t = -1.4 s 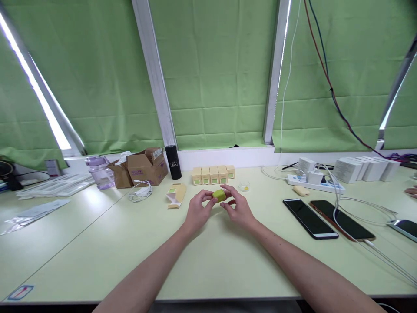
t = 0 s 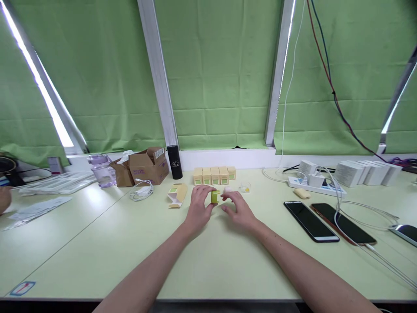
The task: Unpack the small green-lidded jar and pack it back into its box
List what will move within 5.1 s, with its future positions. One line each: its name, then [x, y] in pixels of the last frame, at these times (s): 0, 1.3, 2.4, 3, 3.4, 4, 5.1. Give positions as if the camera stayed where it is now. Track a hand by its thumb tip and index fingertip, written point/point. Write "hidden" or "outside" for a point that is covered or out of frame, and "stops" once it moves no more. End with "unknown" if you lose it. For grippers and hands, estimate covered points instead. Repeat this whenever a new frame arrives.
green jar lid: [214, 197] [210, 193] [217, 199] [218, 200] [220, 201] [222, 205] [222, 206]
left hand: [213, 202]/[216, 192] [213, 199]/[210, 189] [217, 207]/[217, 194] [218, 207]/[218, 194] [220, 208]/[221, 196] [224, 210]/[225, 199] [224, 213]/[225, 199]
right hand: [223, 206]/[220, 198] [224, 214]/[220, 216] [232, 191]/[233, 200] [229, 196]/[229, 195] [229, 201]/[227, 199] [231, 202]/[224, 203] [231, 204]/[225, 208]

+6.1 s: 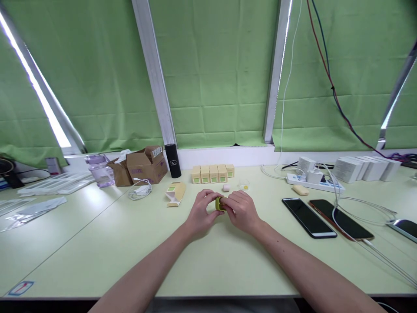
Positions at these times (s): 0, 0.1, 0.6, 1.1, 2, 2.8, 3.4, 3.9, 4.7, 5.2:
left hand: [221, 211]/[222, 198] [221, 210]/[222, 197] [220, 208]/[219, 194] [223, 210]/[218, 195] [219, 199]/[220, 200] stops
right hand: [227, 202]/[222, 206] [227, 203]/[220, 205] [227, 206]/[218, 193] [226, 208]/[217, 194] [227, 205]/[222, 194] stops

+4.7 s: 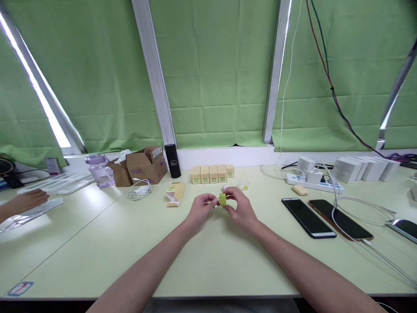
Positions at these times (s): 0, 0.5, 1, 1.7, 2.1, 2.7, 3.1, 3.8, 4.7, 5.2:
left hand: [221, 199]/[218, 202] [220, 200]/[217, 202] [220, 200]/[217, 202] [220, 199]/[217, 201] [220, 198]/[216, 200] [215, 197]/[213, 194] [217, 204]/[218, 191] stops

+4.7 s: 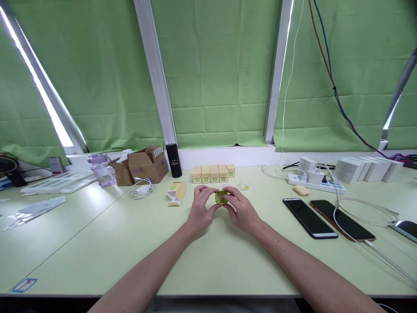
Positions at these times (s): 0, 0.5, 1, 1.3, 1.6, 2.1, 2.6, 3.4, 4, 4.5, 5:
green jar lid: [221, 197] [220, 197] [221, 197] [220, 197] [221, 197] [221, 198] [221, 198] [224, 192] [222, 202] [218, 197] [210, 190]
small pale loop insert: hidden hidden hidden hidden hidden hidden hidden [222, 199] [218, 198] [215, 197] [204, 193]
left hand: [217, 203]/[219, 192] [217, 203]/[220, 192] [217, 203]/[219, 193] [217, 202]/[220, 192] [217, 203]/[219, 192] [217, 203]/[220, 192] [218, 202]/[219, 192] [215, 202]/[219, 190] [218, 204]/[225, 194] [218, 203]/[218, 192] [214, 196]/[209, 186]
right hand: [227, 203]/[219, 198] [228, 202]/[218, 197] [227, 203]/[219, 199] [227, 202]/[219, 200] [227, 202]/[219, 200] [227, 202]/[218, 201] [227, 202]/[218, 198] [228, 193]/[225, 196] [226, 194]/[226, 202] [229, 195]/[228, 201] [236, 194]/[232, 188]

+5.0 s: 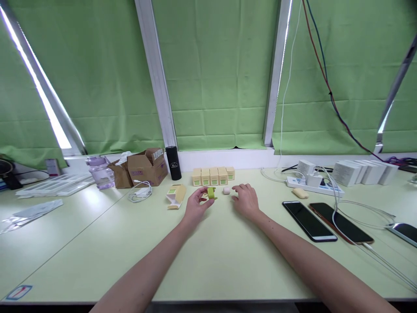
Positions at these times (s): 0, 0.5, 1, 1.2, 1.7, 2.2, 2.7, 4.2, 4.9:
green jar lid: [210, 193] [210, 192] [209, 192] [211, 193] [212, 195] [212, 196] [215, 198] [220, 199] [220, 197]
small white jar: [226, 190] [226, 189] [226, 188] [225, 193] [229, 194] [231, 194] [223, 198] stops
small pale loop insert: [205, 196] [204, 196] [203, 195] [204, 196] [206, 197] [206, 198] [208, 198] [213, 200] hidden
left hand: [215, 199]/[210, 188] [213, 197]/[209, 187] [214, 199]/[207, 187] [215, 200]/[208, 189] [216, 203]/[210, 190] [215, 204]/[211, 191] [214, 206]/[214, 193] [220, 206]/[220, 193] [219, 205]/[220, 188]
right hand: [236, 196]/[232, 190] [228, 194]/[224, 192] [228, 183]/[225, 189] [227, 191]/[224, 192] [225, 197]/[226, 190] [227, 197]/[228, 191] [221, 197]/[221, 196] [222, 196]/[220, 194] [223, 194]/[224, 196]

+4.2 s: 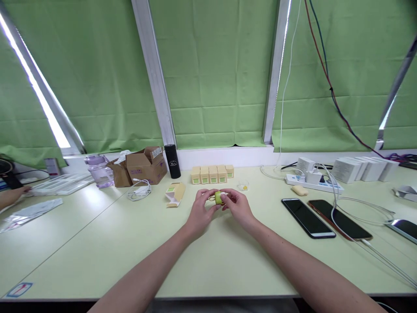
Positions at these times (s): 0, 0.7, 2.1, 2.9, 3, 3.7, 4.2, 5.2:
left hand: [218, 204]/[218, 191] [218, 203]/[218, 186] [218, 197]/[220, 190] [219, 196]/[218, 187] [222, 199]/[219, 188] [220, 198]/[220, 190] [219, 197]/[220, 190] [210, 194]/[209, 186]
right hand: [220, 194]/[218, 192] [221, 192]/[222, 194] [219, 203]/[212, 196] [221, 201]/[214, 194] [222, 202]/[214, 196] [221, 203]/[213, 199] [221, 203]/[213, 198] [220, 197]/[223, 189]

